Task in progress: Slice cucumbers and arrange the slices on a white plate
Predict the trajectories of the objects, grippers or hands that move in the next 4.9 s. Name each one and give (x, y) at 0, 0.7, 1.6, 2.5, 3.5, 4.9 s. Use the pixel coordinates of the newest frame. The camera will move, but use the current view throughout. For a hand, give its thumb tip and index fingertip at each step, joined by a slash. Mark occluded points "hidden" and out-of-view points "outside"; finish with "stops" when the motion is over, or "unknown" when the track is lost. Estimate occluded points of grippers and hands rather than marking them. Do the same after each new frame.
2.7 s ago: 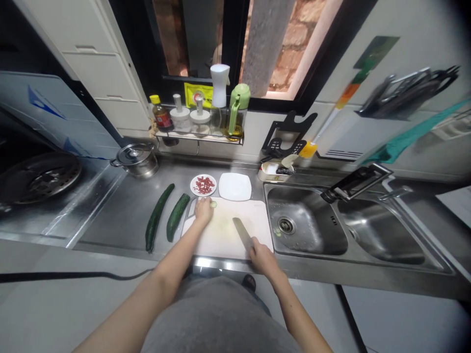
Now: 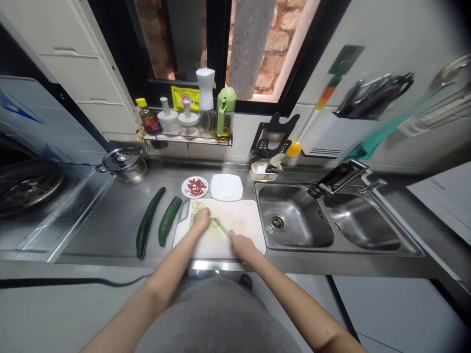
kitchen knife: (228, 233) (231, 237) (229, 236) (228, 234) (230, 234) (239, 231)
right hand: (235, 241)/(231, 237) (241, 252)/(237, 244) (239, 247)/(235, 242) (234, 239)/(231, 236) (240, 245)/(235, 240) (245, 239)/(243, 234)

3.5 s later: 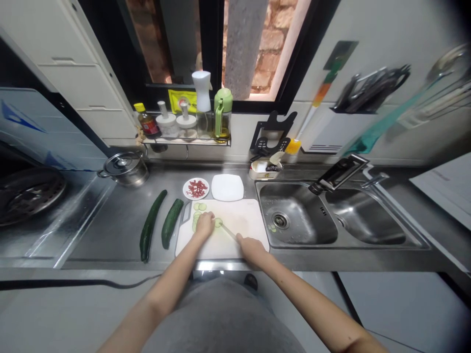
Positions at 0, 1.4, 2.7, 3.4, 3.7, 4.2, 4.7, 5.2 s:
round cucumber slice: (219, 223) (217, 224) (198, 218) hidden hidden hidden hidden hidden
round cucumber slice: (202, 207) (202, 207) (202, 207) (204, 205) (213, 213) (216, 220) stops
left hand: (212, 220)/(213, 218) (214, 224)/(214, 223) (196, 219)/(195, 215) (200, 208)/(201, 205) (208, 212)/(210, 209) (211, 215)/(213, 214) stops
right hand: (243, 245)/(238, 240) (248, 239)/(245, 234) (247, 240)/(245, 236) (247, 241)/(244, 236) (247, 241)/(245, 237) (247, 241)/(245, 237) (239, 240)/(235, 236) (236, 240)/(233, 236)

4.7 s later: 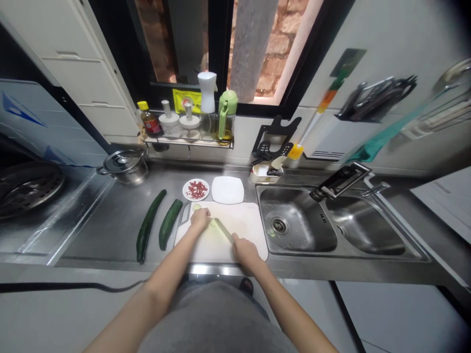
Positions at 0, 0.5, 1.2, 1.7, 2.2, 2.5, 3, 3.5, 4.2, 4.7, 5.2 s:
right hand: (237, 244)/(234, 240) (234, 244)/(231, 239) (235, 242)/(231, 238) (234, 241)/(229, 237) (234, 240)/(230, 237) (234, 240)/(230, 237) (234, 240)/(230, 237) (241, 249)/(237, 244) (234, 239)/(230, 237) stops

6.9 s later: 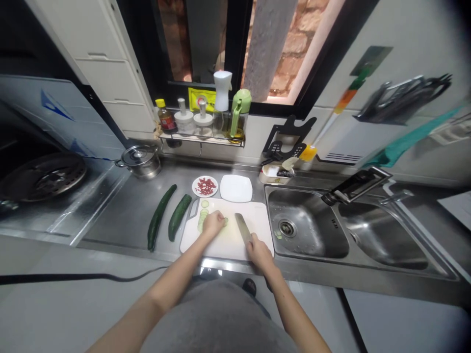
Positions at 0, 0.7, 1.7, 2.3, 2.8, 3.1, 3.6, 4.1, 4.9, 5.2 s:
kitchen knife: (245, 233) (244, 233) (243, 232) (243, 231) (244, 232) (243, 232) (243, 232) (242, 233) (237, 238) (236, 237)
round cucumber slice: (224, 222) (205, 229) (202, 226) hidden hidden hidden hidden hidden hidden hidden
round cucumber slice: (205, 204) (205, 204) (205, 204) (205, 203) (204, 204) (205, 203) (217, 211) (223, 220) stops
left hand: (223, 221)/(222, 220) (203, 229)/(201, 229) (198, 227)/(198, 224) (202, 206)/(202, 202) (203, 205)/(203, 204) (203, 204)/(203, 202) (215, 209)/(216, 207) (218, 216)/(221, 213) stops
right hand: (251, 242)/(250, 240) (249, 241)/(248, 240) (249, 241)/(248, 240) (249, 242)/(248, 240) (249, 242)/(248, 240) (249, 242)/(248, 240) (249, 242)/(247, 239) (249, 243)/(247, 240) (245, 250)/(242, 246) (245, 250)/(242, 245)

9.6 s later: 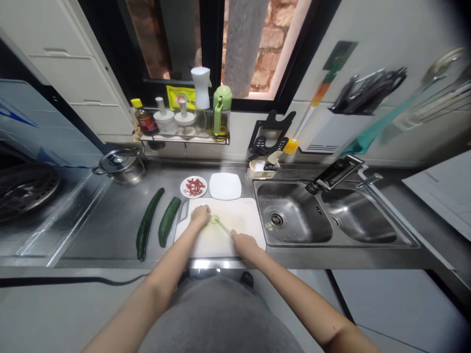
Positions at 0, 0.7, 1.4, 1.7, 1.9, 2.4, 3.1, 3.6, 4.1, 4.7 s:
kitchen knife: (228, 231) (232, 238) (233, 238) (233, 237) (233, 237) (233, 237) (253, 231) stops
round cucumber slice: (214, 220) (216, 219) (203, 229) (196, 232) (194, 232) (193, 234) (194, 234) hidden hidden hidden
left hand: (209, 215)/(209, 212) (212, 215)/(212, 215) (198, 229)/(199, 225) (190, 231)/(192, 227) (189, 232)/(190, 228) (187, 234)/(189, 230) (188, 234)/(189, 231) (206, 211)/(207, 207) (212, 200)/(210, 197) (212, 197)/(211, 197)
right hand: (238, 241)/(233, 237) (242, 249)/(238, 244) (241, 247)/(237, 244) (240, 247)/(237, 244) (240, 246)/(237, 244) (240, 247)/(237, 244) (255, 224)/(254, 224) (255, 226)/(260, 222) (254, 223)/(257, 222) (244, 195)/(245, 196)

